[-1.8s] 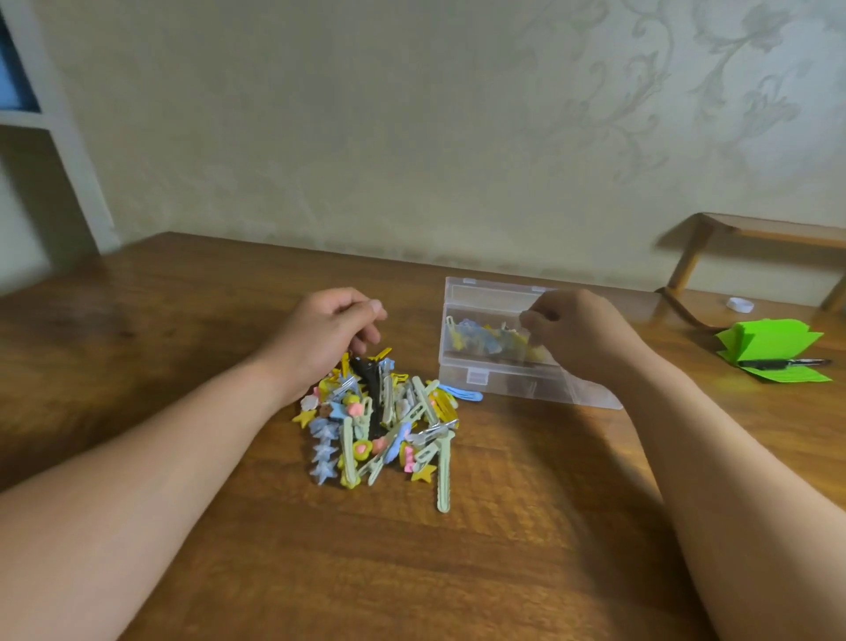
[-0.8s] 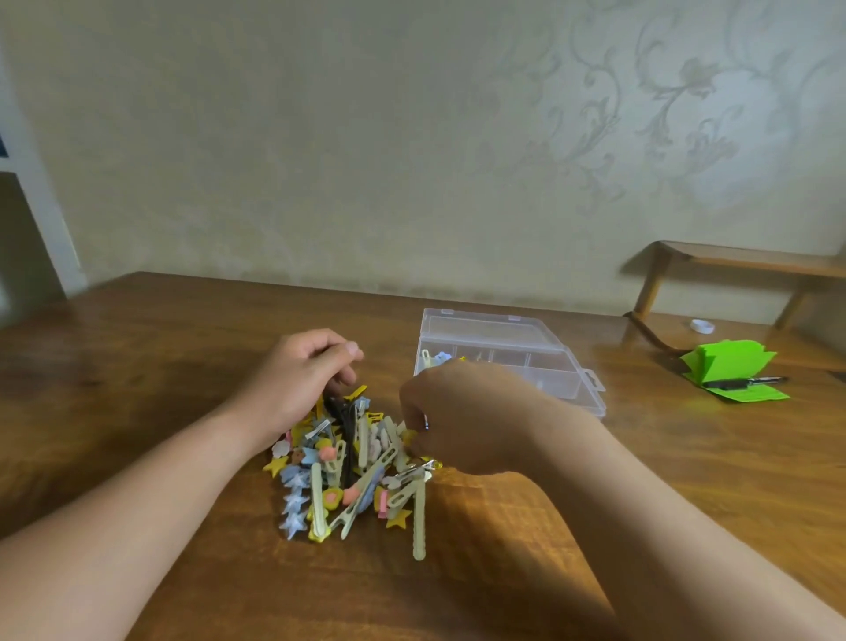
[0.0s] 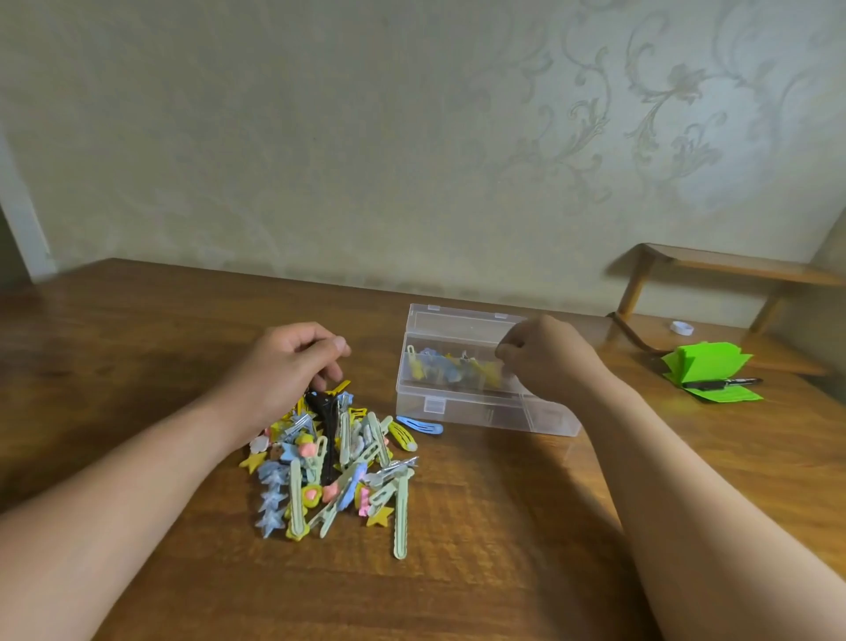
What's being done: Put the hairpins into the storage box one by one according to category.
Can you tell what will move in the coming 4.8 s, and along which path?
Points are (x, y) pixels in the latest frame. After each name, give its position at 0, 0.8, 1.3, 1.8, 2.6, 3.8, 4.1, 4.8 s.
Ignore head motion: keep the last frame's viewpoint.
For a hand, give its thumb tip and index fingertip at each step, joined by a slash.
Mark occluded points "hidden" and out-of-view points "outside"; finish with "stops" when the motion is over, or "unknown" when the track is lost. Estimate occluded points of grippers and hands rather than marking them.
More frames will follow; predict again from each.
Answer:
yellow snap hair clip: (402, 436) (402, 436) (462, 374) (515, 320) hidden hidden hidden hidden
right hand: (511, 348)/(502, 360) (408, 390)/(411, 404) (399, 420)/(430, 422) (534, 324)/(524, 330) (506, 345)/(497, 356) (385, 424)/(376, 427) (381, 435)/(378, 391) (518, 354)/(527, 357)

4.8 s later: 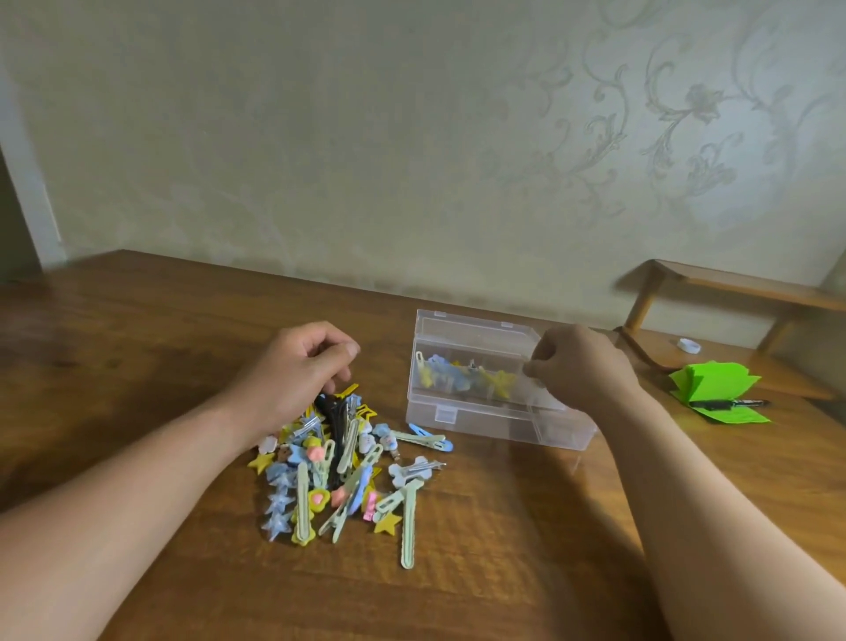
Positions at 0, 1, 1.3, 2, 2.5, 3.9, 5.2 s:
long pale green hair clip: (408, 527) (408, 527) (408, 526) (451, 496) (557, 360) hidden hidden
right hand: (527, 365)/(536, 369) (453, 372)/(446, 371) (422, 498)/(397, 493) (438, 492)/(422, 469) (560, 337)/(554, 328) (405, 506)/(380, 485) (570, 325)/(561, 305)

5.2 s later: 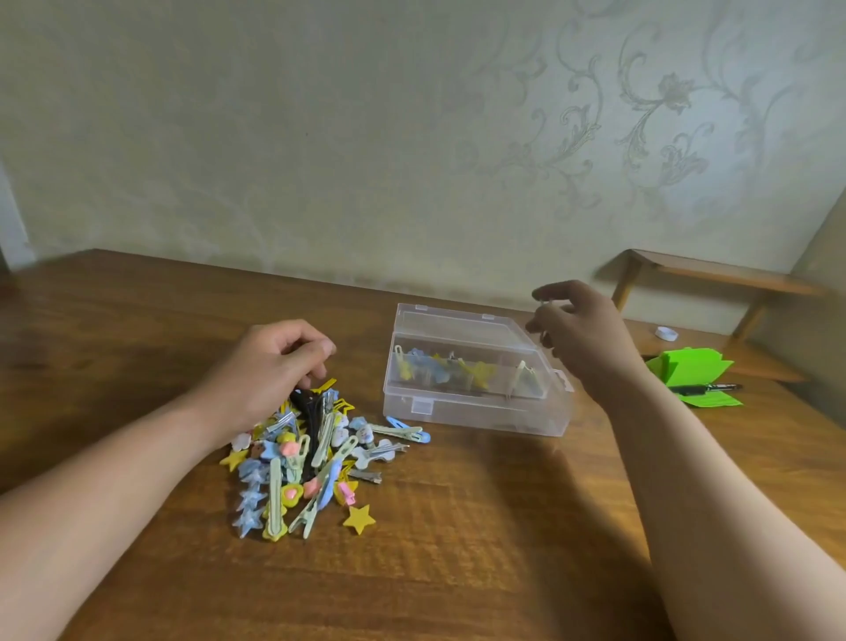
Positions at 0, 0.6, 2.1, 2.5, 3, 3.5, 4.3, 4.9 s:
pale green hair clip: (395, 432) (395, 432) (395, 432) (438, 405) (484, 377) (523, 353) hidden hidden
right hand: (545, 315)/(537, 295) (527, 329)/(527, 327) (461, 332)/(452, 338) (386, 416)/(370, 421) (402, 401)/(405, 413) (523, 340)/(529, 355) (515, 353)/(522, 364) (422, 334)/(425, 345)

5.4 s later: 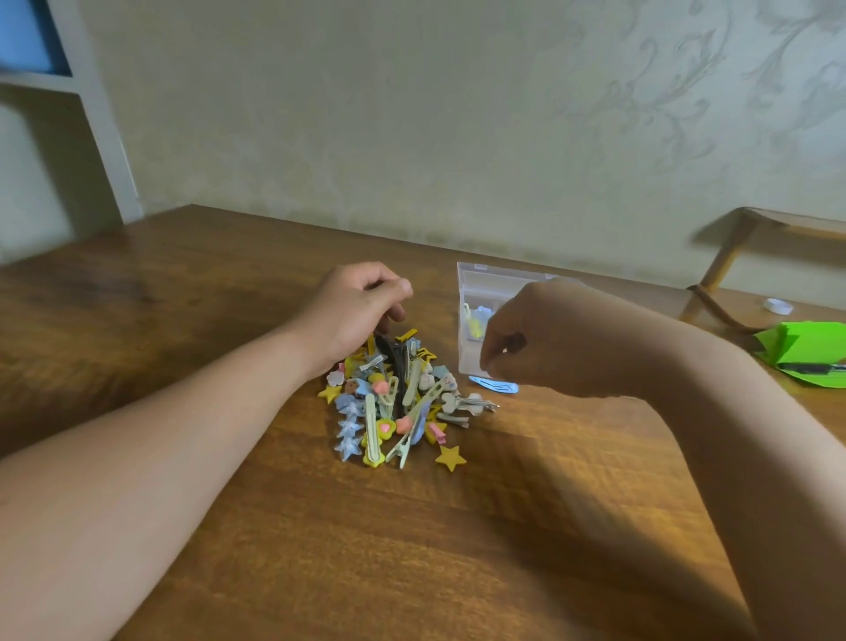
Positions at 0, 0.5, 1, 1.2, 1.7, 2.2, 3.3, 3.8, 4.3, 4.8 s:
green hair clip with pink flower: (418, 410) (418, 410) (418, 410) (417, 414) (585, 261) (579, 307) hidden hidden hidden hidden
right hand: (497, 354)/(486, 371) (502, 381)/(504, 394) (438, 388)/(424, 384) (435, 398)/(422, 394) (597, 272)/(598, 274) (590, 310)/(593, 318) (453, 343)/(438, 340) (422, 392)/(408, 380) (439, 384)/(421, 384) (588, 298)/(584, 294)

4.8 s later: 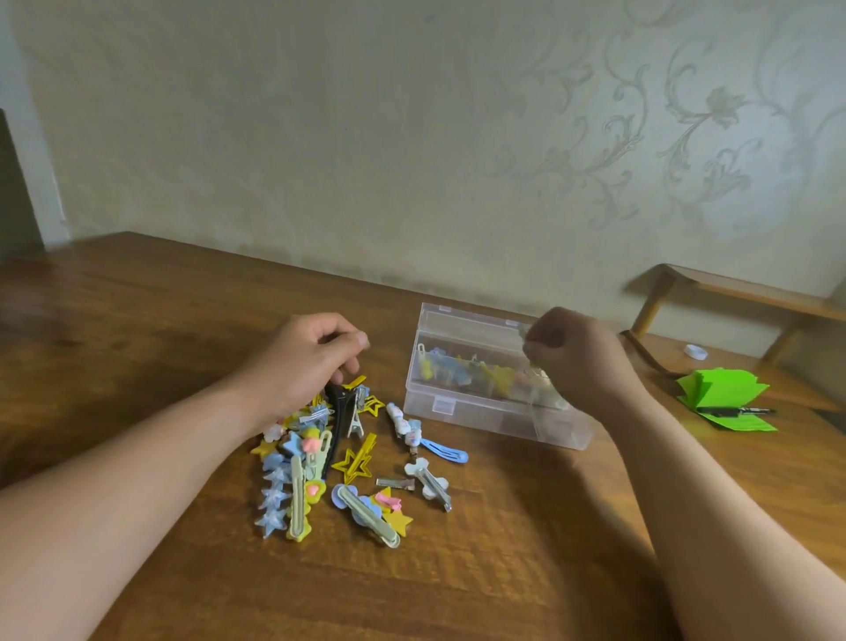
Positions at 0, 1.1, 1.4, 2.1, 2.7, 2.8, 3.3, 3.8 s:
blue snap hair clip: (446, 451) (446, 451) (446, 451) (466, 325) (513, 360) hidden hidden hidden
right hand: (532, 346)/(528, 342) (487, 336)/(479, 342) (457, 423)/(455, 442) (482, 345)/(486, 351) (533, 363)/(514, 365) (531, 363)/(514, 368) (524, 363)/(508, 378) (518, 329)/(494, 334)

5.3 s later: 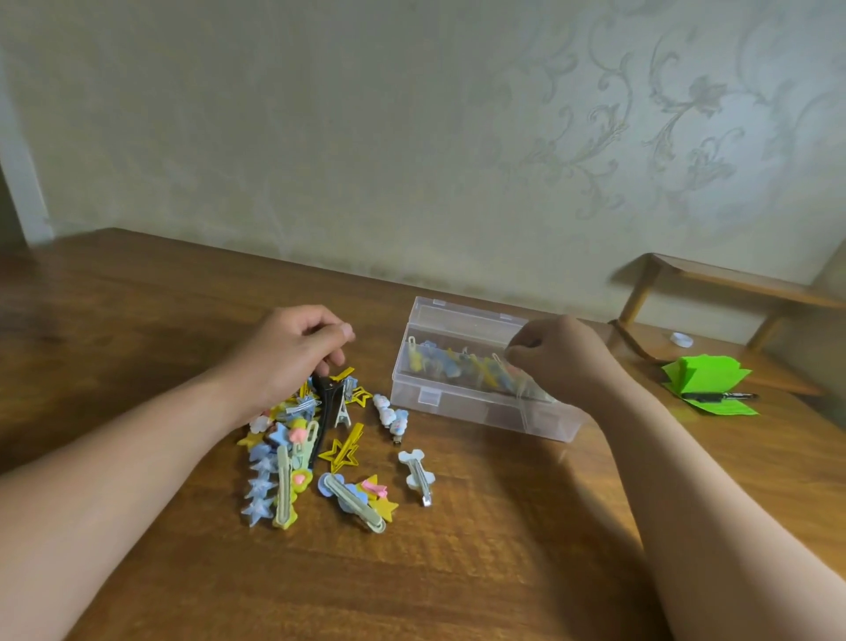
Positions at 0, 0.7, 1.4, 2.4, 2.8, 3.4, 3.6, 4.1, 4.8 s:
right hand: (514, 350)/(508, 355) (504, 345)/(501, 355) (367, 446)/(362, 439) (370, 465)/(371, 457) (512, 342)/(510, 336) (477, 339)/(472, 340) (424, 390)/(420, 385) (375, 527)/(373, 499) (510, 340)/(507, 340)

